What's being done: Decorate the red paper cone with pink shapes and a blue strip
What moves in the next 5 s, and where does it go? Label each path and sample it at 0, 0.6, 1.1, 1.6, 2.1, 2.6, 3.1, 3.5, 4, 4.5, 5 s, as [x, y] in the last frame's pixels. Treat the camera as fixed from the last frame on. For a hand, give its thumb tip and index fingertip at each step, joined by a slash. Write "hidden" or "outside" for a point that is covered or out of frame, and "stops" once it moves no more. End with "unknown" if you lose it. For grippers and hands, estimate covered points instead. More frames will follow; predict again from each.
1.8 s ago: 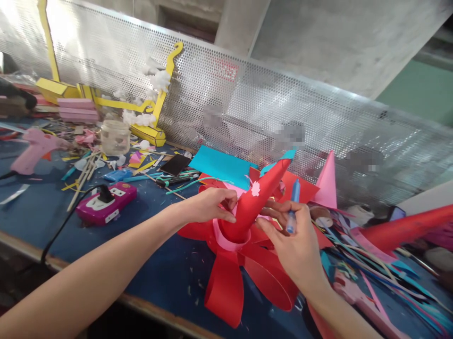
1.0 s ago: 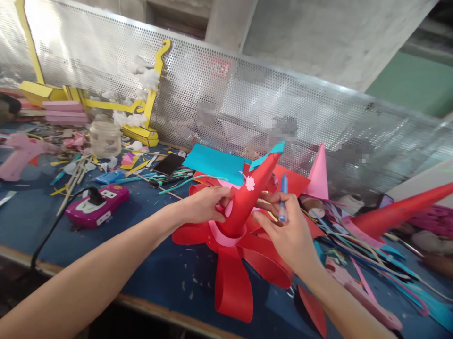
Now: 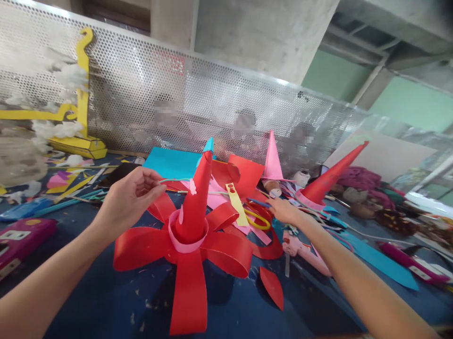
red paper cone with looped petal base: [193, 213] [193, 213] [193, 213] [183, 192] [179, 183] [198, 192] [209, 184] [208, 187] [211, 188] [211, 194] [211, 195]
yellow paper strip with cut-out holes: [236, 204] [237, 198] [254, 200] [252, 220] [260, 236] stops
left hand: [167, 187]/[159, 183] [140, 169]/[134, 165] [198, 228]/[193, 181] [189, 193]/[184, 163] [186, 180]/[178, 157] [204, 200]/[197, 166] [144, 188]/[150, 189] [170, 210]/[179, 204] [152, 191]/[165, 197] [158, 202]/[158, 200] [157, 204]/[155, 199]
right hand: [264, 208]/[264, 203] [236, 194]/[236, 188] [250, 189]/[248, 185] [250, 197]/[248, 193] [249, 189]/[245, 190] [196, 185]/[198, 170] [217, 164]/[218, 154] [215, 173]/[213, 160] [219, 176]/[217, 160] [222, 186]/[215, 168] [224, 191]/[216, 170]

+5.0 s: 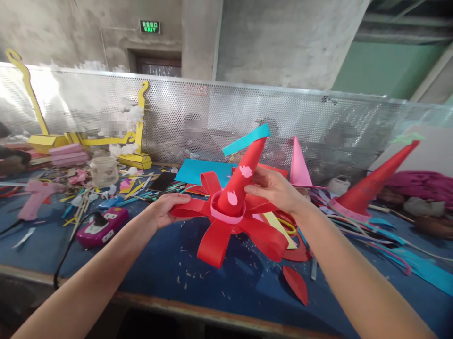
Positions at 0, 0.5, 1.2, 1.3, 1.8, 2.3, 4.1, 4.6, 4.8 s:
red paper cone with looped petal base: [234, 195] [233, 198] [227, 188] [225, 188] [219, 194] [223, 193] [232, 183] [230, 179] [229, 182]
left hand: [193, 201]/[191, 198] [201, 211]/[209, 193] [206, 227]/[201, 204] [205, 236]/[201, 211] [206, 206]/[206, 207] [193, 192]/[190, 201] [223, 174]/[226, 181] [203, 184]/[201, 204] [205, 189]/[208, 194]
right hand: [244, 189]/[237, 173] [241, 191]/[233, 177] [232, 177]/[229, 166] [231, 177]/[229, 167] [221, 180]/[219, 173] [228, 180]/[226, 172] unknown

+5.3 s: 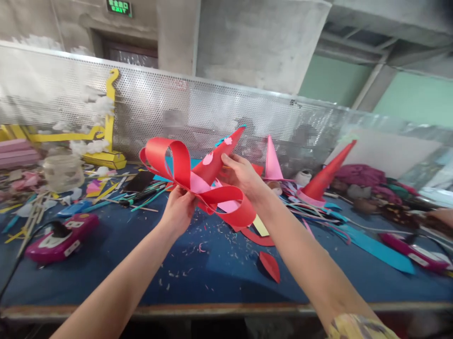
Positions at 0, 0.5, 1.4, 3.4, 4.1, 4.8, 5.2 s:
red paper cone with looped petal base: [204, 173] [206, 172] [206, 175] [202, 189] [201, 193] [203, 204] [204, 205]
left hand: [204, 188]/[200, 181] [207, 191]/[201, 182] [197, 210]/[196, 200] [189, 208]/[192, 212] [204, 212]/[200, 211] [191, 229]/[189, 227] [198, 210]/[192, 199]
right hand: [220, 154]/[220, 156] [218, 157]/[219, 155] [213, 161]/[219, 150] [218, 177]/[226, 164] [207, 185]/[217, 172] [201, 201]/[209, 183] [285, 217]/[282, 213]

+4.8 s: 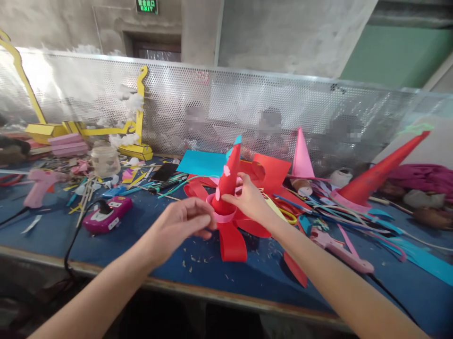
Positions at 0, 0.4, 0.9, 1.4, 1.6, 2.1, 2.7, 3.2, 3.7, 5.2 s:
pink glue gun with paper scraps stuck on: [335, 247] [335, 247] [300, 233] [265, 220] [248, 222] [242, 219] [241, 218] [241, 219] [250, 225] [249, 221]
left hand: [215, 220]/[213, 218] [221, 203]/[214, 192] [218, 203]/[219, 187] [220, 201]/[224, 190] [219, 201]/[226, 191] stops
right hand: [223, 195]/[232, 177] [319, 220]/[315, 215] unknown

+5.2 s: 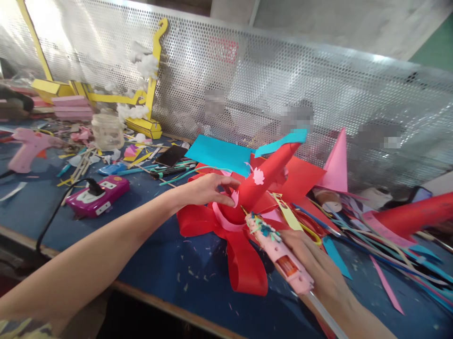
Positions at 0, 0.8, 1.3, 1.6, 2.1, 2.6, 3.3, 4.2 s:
pink glue gun with paper scraps stuck on: [279, 252] [277, 253] [271, 251] [270, 250] [273, 249] [270, 252] [306, 283] [319, 310]
right hand: [284, 259]/[274, 239] [285, 259]/[272, 238] [282, 254]/[268, 240] [277, 256]/[267, 238] [280, 253]/[270, 237] [275, 257]/[270, 243] [311, 285]/[299, 258] [333, 313]/[313, 283]

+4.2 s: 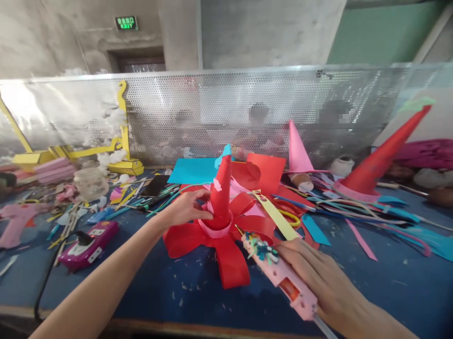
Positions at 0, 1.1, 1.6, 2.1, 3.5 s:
red paper cone with looped petal base: [219, 208] [218, 212] [217, 209] [205, 197] [196, 193]
pink glue gun with paper scraps stuck on: [280, 274] [338, 281] [343, 269] [355, 261] [318, 235]
left hand: [215, 217]/[215, 200] [213, 218]/[221, 201] [220, 216]/[220, 195] [198, 199]/[206, 184] [194, 195]/[198, 175]
right hand: [289, 272]/[274, 255] [341, 277]/[326, 256] [349, 265]/[338, 249] [355, 263]/[344, 238] [327, 243]/[318, 224]

